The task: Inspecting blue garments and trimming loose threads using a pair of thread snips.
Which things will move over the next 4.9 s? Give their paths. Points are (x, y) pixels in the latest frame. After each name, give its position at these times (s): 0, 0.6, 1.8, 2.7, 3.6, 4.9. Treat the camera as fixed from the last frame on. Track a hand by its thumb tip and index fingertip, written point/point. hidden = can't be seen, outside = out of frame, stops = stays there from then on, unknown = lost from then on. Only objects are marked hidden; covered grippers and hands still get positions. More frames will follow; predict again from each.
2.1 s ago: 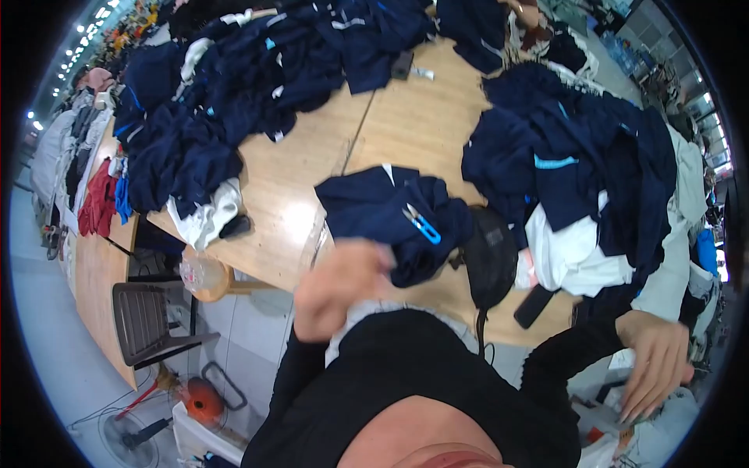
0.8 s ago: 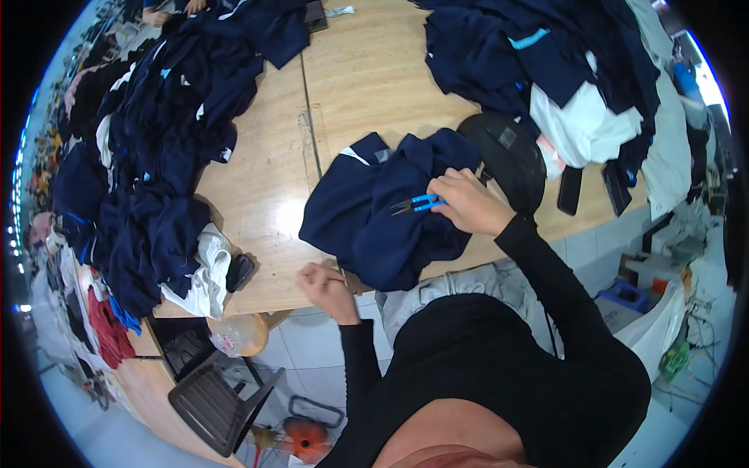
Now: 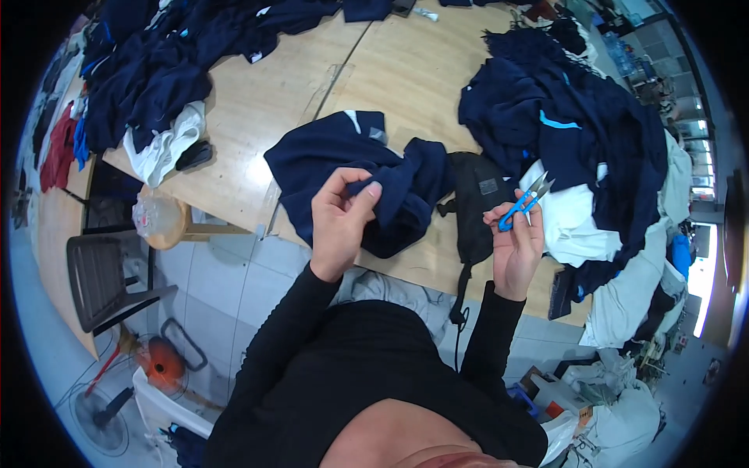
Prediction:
blue thread snips: (525, 201) (441, 247) (445, 243) (446, 243) (450, 222) (421, 235)
left hand: (379, 187)/(372, 180) (390, 227)/(381, 206) (387, 231)/(398, 207) (391, 237)/(402, 213) (411, 218)/(418, 196) (399, 217)/(396, 214)
right hand: (522, 211)/(518, 190) (414, 219)/(423, 212) (424, 244)/(439, 241) (425, 245)/(444, 243) (425, 210)/(429, 204) (414, 230)/(419, 218)

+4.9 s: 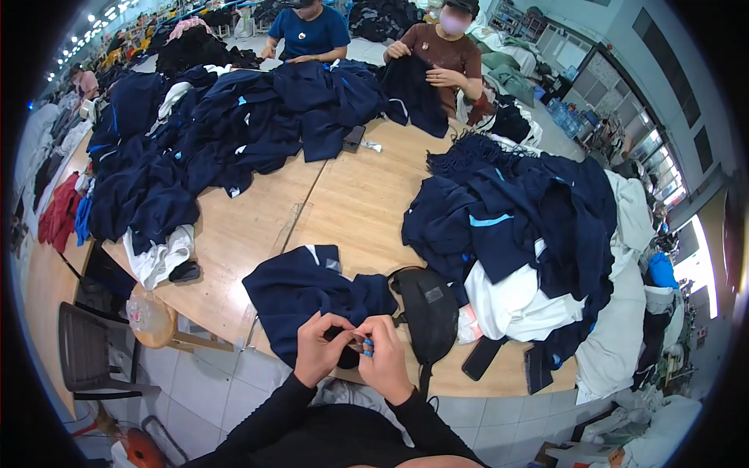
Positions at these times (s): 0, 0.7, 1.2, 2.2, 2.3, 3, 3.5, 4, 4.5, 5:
blue thread snips: (366, 345) (390, 338) (368, 348) (383, 338) (401, 336) (376, 365) (388, 370) (375, 392) (372, 358) (374, 354)
left hand: (351, 334)/(348, 331) (353, 332)/(346, 330) (352, 348)/(345, 344) (354, 352)/(347, 349) (343, 342)/(345, 338) (346, 342)/(340, 312) (354, 351)/(341, 320) (355, 353)/(353, 348) (350, 357)/(342, 352) (357, 361)/(348, 358)
right hand: (364, 342)/(365, 332) (376, 342)/(393, 331) (362, 351)/(374, 342) (374, 343)/(388, 335) (388, 339)/(402, 330) (358, 349)/(363, 333) (375, 357)/(375, 350) (364, 364)/(370, 359) (361, 363)/(379, 348) (365, 358)/(382, 348)

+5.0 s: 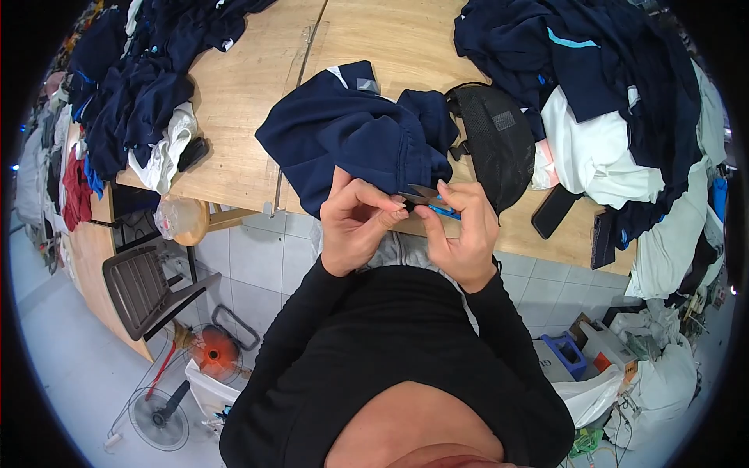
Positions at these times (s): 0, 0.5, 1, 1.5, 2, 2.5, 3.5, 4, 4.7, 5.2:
blue thread snips: (431, 201) (427, 195) (547, 185) (424, 131) (452, 136) (452, 135) (451, 171) (434, 173) (413, 177) (417, 174)
left hand: (407, 213)/(394, 209) (411, 214)/(398, 211) (224, 190)/(223, 185) (387, 149)/(382, 131) (394, 135)/(392, 120) (386, 122)/(384, 123) (357, 146)/(361, 152) (369, 177)/(363, 185) (388, 188)/(378, 191) (393, 189)/(383, 191)
right hand: (418, 207)/(441, 193) (415, 200)/(437, 186) (521, 165)/(535, 158) (402, 130)/(425, 120) (429, 133)/(430, 135) (430, 131)/(430, 132) (420, 156)/(431, 127) (433, 161)/(433, 145) (403, 178)/(419, 169) (402, 175)/(420, 169)

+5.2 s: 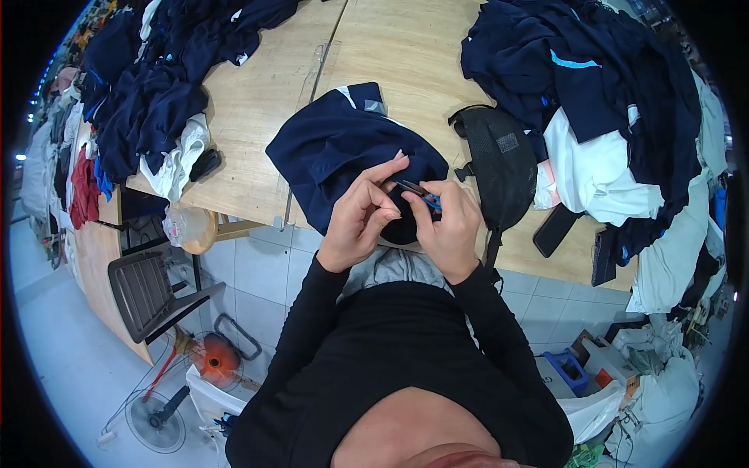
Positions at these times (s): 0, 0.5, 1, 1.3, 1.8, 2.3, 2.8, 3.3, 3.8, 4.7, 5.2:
blue thread snips: (424, 195) (469, 185) (447, 191) (431, 239) (485, 202) (466, 216) (471, 225) (432, 217) (444, 213) (449, 188) (452, 183)
left hand: (401, 209)/(391, 211) (378, 194)/(372, 199) (320, 161)/(338, 165) (390, 196)/(400, 178) (405, 215)/(396, 173) (409, 220)/(397, 166) (407, 206)/(400, 201) (402, 212)/(392, 210) (412, 209)/(402, 209) (353, 174)/(366, 187) (333, 194)/(307, 166)
right hand: (410, 196)/(426, 190) (445, 174)/(465, 175) (427, 181)/(437, 176) (423, 202)/(424, 192) (459, 191)/(461, 197) (436, 200)/(442, 200) (444, 205)/(449, 203) (419, 220)/(436, 206) (427, 213)/(445, 200) (420, 183)/(436, 165) (416, 198)/(439, 162)

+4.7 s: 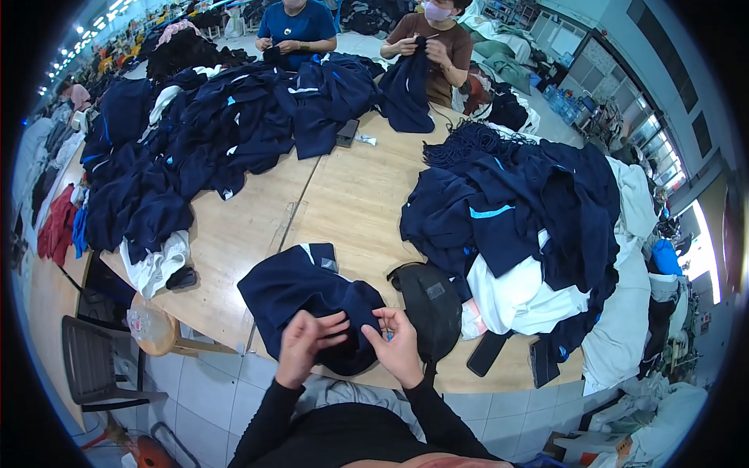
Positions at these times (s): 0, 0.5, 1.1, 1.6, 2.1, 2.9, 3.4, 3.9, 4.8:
blue thread snips: (386, 331) (388, 327) (419, 328) (476, 300) (486, 305) (455, 289) (438, 297) (411, 325) (384, 329)
navy shorts with white trim: (311, 304) (314, 311) (318, 312) (331, 318) (337, 320) (344, 309) (336, 317) (319, 312) (314, 308)
left hand: (311, 317)/(320, 328) (290, 333)/(270, 306) (306, 309)/(313, 311) (214, 293)/(221, 295) (214, 294)/(216, 307) (281, 319)/(279, 301) (340, 325)/(326, 339) (307, 300)/(324, 303) (344, 323)/(332, 330)
right hand: (362, 328)/(375, 313) (359, 339)/(377, 311) (394, 334)/(392, 316) (466, 302)/(461, 292) (470, 303)/(465, 294) (433, 297)/(436, 289) (411, 297)/(407, 294) (378, 318)/(377, 312) (364, 328)/(369, 331)

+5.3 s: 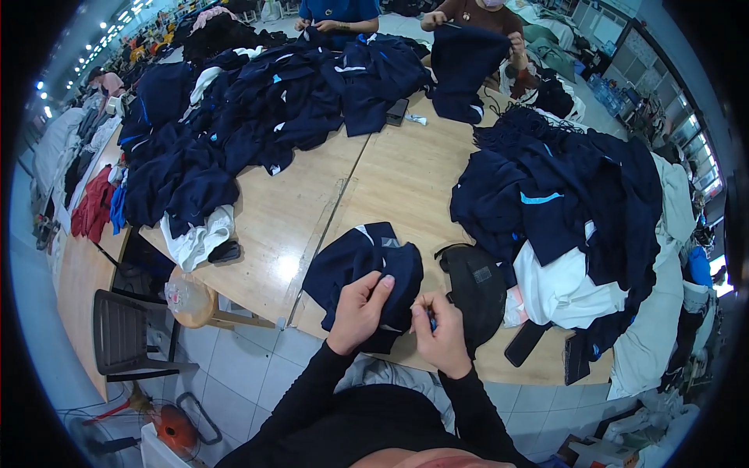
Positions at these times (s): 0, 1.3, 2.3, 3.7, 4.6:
blue thread snips: (431, 321) (643, 372) (436, 293) (669, 326) (457, 329)
navy shorts with white trim: (363, 281) (386, 287) (367, 289) stops
left hand: (392, 278)/(378, 298) (393, 270)/(380, 289) (172, 201)/(112, 200) (353, 275)/(353, 270) (406, 300)/(396, 283)
right hand: (416, 307)/(418, 311) (666, 360)/(661, 358) (414, 293)/(418, 289) (672, 308)/(687, 301) (450, 330)/(446, 307)

